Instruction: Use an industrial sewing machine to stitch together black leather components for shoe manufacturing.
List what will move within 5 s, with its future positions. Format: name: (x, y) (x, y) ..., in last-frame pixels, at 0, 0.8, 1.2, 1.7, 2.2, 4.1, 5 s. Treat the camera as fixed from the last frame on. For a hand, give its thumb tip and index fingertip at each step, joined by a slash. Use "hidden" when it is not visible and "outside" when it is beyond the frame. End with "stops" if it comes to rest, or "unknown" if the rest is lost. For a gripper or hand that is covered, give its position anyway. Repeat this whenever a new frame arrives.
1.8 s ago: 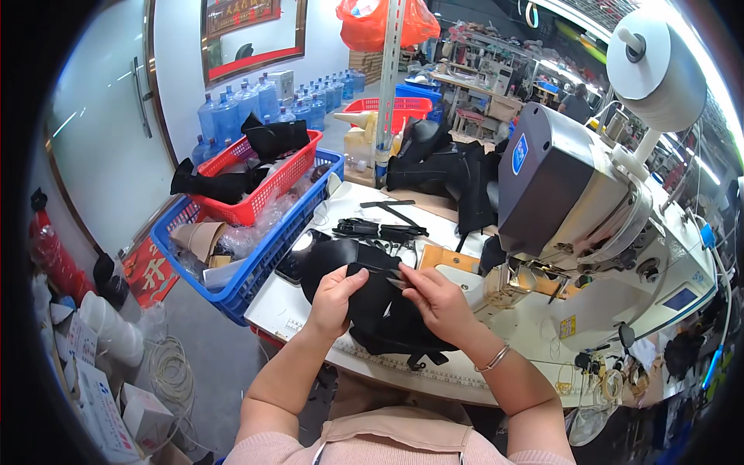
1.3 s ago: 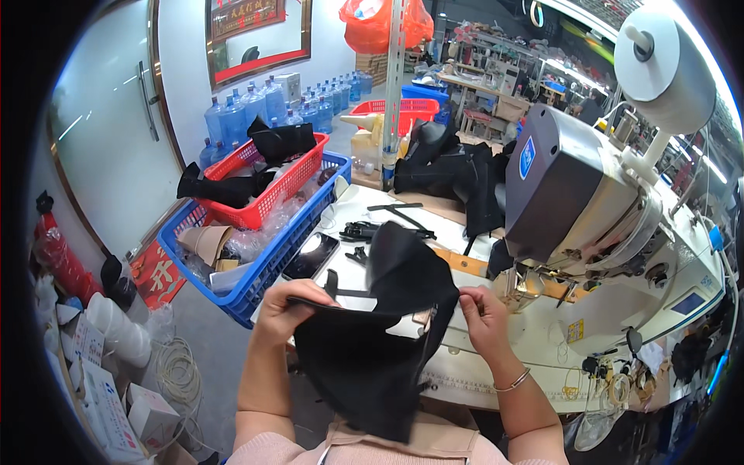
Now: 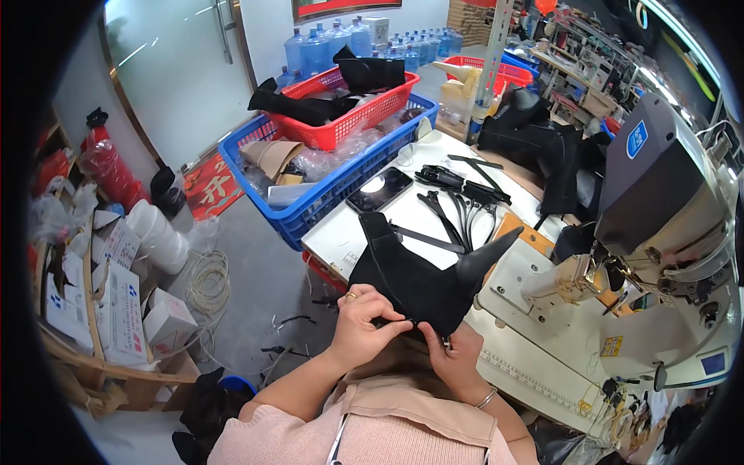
black boot upper with buckle strap: (418, 281) (389, 286) (386, 293) (398, 297) (419, 294) (480, 266) (478, 286)
left hand: (405, 326)/(395, 321) (396, 337)/(392, 338) (389, 335)/(387, 333) (393, 334)/(388, 332) (350, 305)/(344, 309) (461, 346)/(476, 332) (374, 318)/(380, 317)
right hand: (419, 326)/(432, 328) (407, 337)/(414, 329) (403, 332)/(412, 322) (402, 346)/(403, 320) (438, 329)/(446, 314) unknown

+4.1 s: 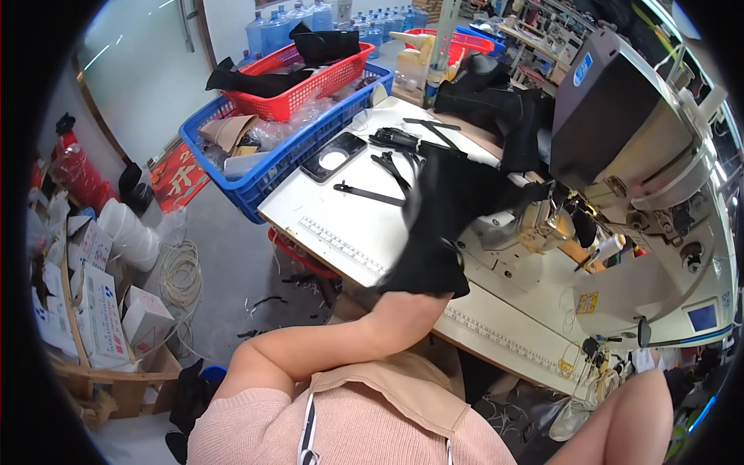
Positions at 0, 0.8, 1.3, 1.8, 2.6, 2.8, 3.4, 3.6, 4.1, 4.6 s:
black boot upper with buckle strap: (442, 221) (444, 247) (437, 236) (435, 236) (432, 233) (427, 232) (439, 223) (437, 226) (430, 228) (401, 208)
thread snips: hidden hidden hidden (507, 285) (477, 282) (478, 284) (477, 281) (469, 282) (478, 280) (471, 290)
left hand: (428, 305)/(443, 290) (341, 283)/(347, 282) (424, 292)/(419, 276) (443, 274)/(452, 257) (427, 268)/(436, 252) (424, 266)/(433, 252) (431, 262)/(437, 245) (429, 270)/(437, 256) (416, 289)/(430, 269) (382, 244)/(390, 235)

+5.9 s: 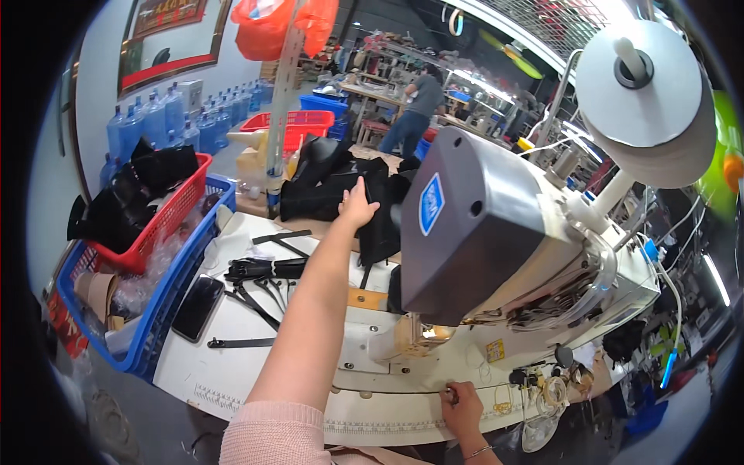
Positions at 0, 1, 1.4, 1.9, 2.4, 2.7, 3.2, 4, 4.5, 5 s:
black boot upper: (374, 215) (329, 391) (341, 394) (341, 395) (339, 393) (338, 393) (329, 390) (352, 411) (354, 404) (356, 404)
thread snips: (451, 395) (447, 401) (440, 401) (437, 401) (434, 399) (441, 397) (436, 382) (453, 367) (468, 372) (468, 372)
left hand: (376, 207)/(360, 176) (322, 444)/(311, 429) (338, 446)/(331, 425) (339, 447)/(334, 426) (337, 446)/(335, 422) (338, 452)/(337, 427) (331, 434)/(329, 409) (325, 422)/(340, 405) (344, 381)/(350, 367) (333, 358)/(352, 335)
right hand: (442, 395)/(449, 388) (441, 397)/(422, 393) (418, 399)/(420, 388) (414, 401)/(416, 393) (412, 400)/(415, 392) (416, 399)/(420, 390) (419, 385)/(423, 367) (439, 373)/(448, 365) (363, 358)/(350, 339) (370, 353)/(365, 332)

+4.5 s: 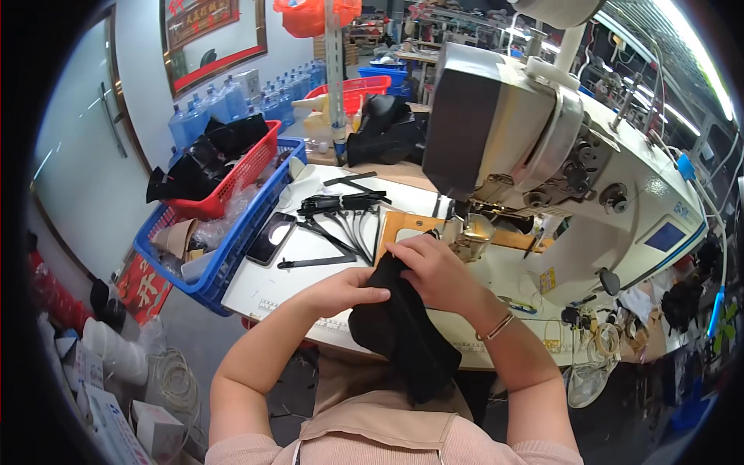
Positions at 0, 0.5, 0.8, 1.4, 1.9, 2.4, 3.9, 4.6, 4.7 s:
black boot upper: (401, 325) (403, 326) (391, 317) (329, 287) (345, 311) (333, 253) (350, 285) (393, 317) (396, 315)
left hand: (389, 292)/(398, 283) (380, 269)/(400, 251) (381, 282)/(386, 258) (347, 306)/(351, 297) (317, 348)/(311, 341) (318, 326)/(322, 320) (354, 333)/(353, 329) (392, 277)/(420, 244) (398, 278)/(418, 254)
right hand: (408, 270)/(395, 248) (416, 268)/(409, 242) (387, 259)/(379, 234) (377, 294)/(381, 269) (366, 358)/(361, 328) (374, 281)/(355, 269) (371, 328)/(368, 319) (421, 294)/(420, 286) (422, 287)/(420, 282)

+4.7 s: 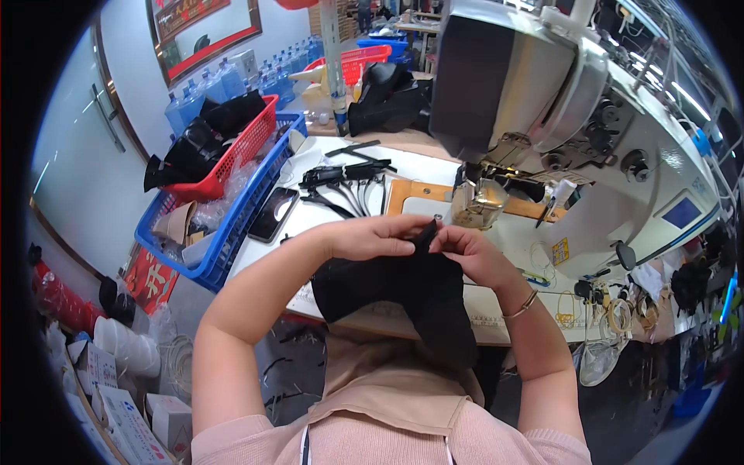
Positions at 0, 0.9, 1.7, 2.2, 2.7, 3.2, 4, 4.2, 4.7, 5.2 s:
black boot upper: (409, 288) (383, 326) (386, 336) (390, 337) (352, 284) (363, 263) stops
left hand: (411, 249)/(431, 223) (411, 289)/(405, 285) (415, 313)/(414, 301) (415, 314)/(415, 304) (390, 243)/(387, 233) (359, 322)/(357, 302) (368, 316)/(374, 302) (373, 310)/(374, 297) (361, 316)/(365, 308) (355, 320)/(356, 300)
right hand: (436, 258)/(434, 253) (441, 316)/(433, 306) (434, 305)/(437, 291) (436, 310)/(431, 281) (418, 240)/(422, 232) (386, 328)/(381, 319) (388, 323)/(383, 317) (387, 321)/(381, 316) (383, 319)/(381, 314) (387, 325)/(382, 318)

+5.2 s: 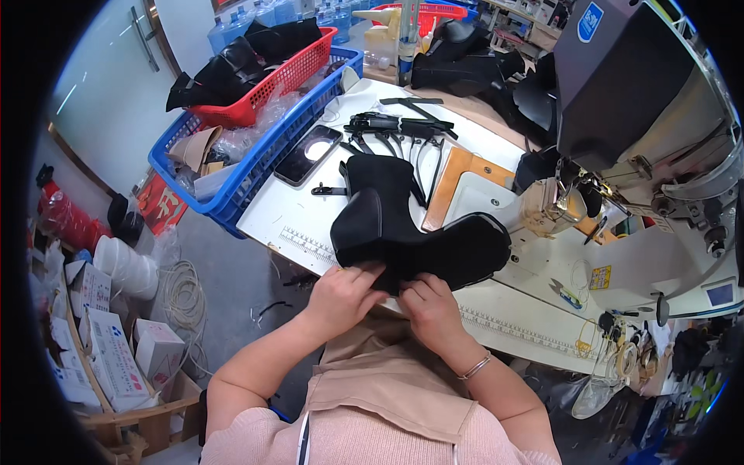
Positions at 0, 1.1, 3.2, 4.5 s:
black boot upper: (398, 232) (396, 233) (444, 170) (446, 117)
left hand: (376, 292)/(383, 270) (364, 286)/(385, 271) (426, 221)/(433, 202) (501, 114)/(503, 112)
right hand: (409, 305)/(405, 296) (403, 297)/(404, 293) (448, 218)/(448, 197) (571, 217)/(577, 216)

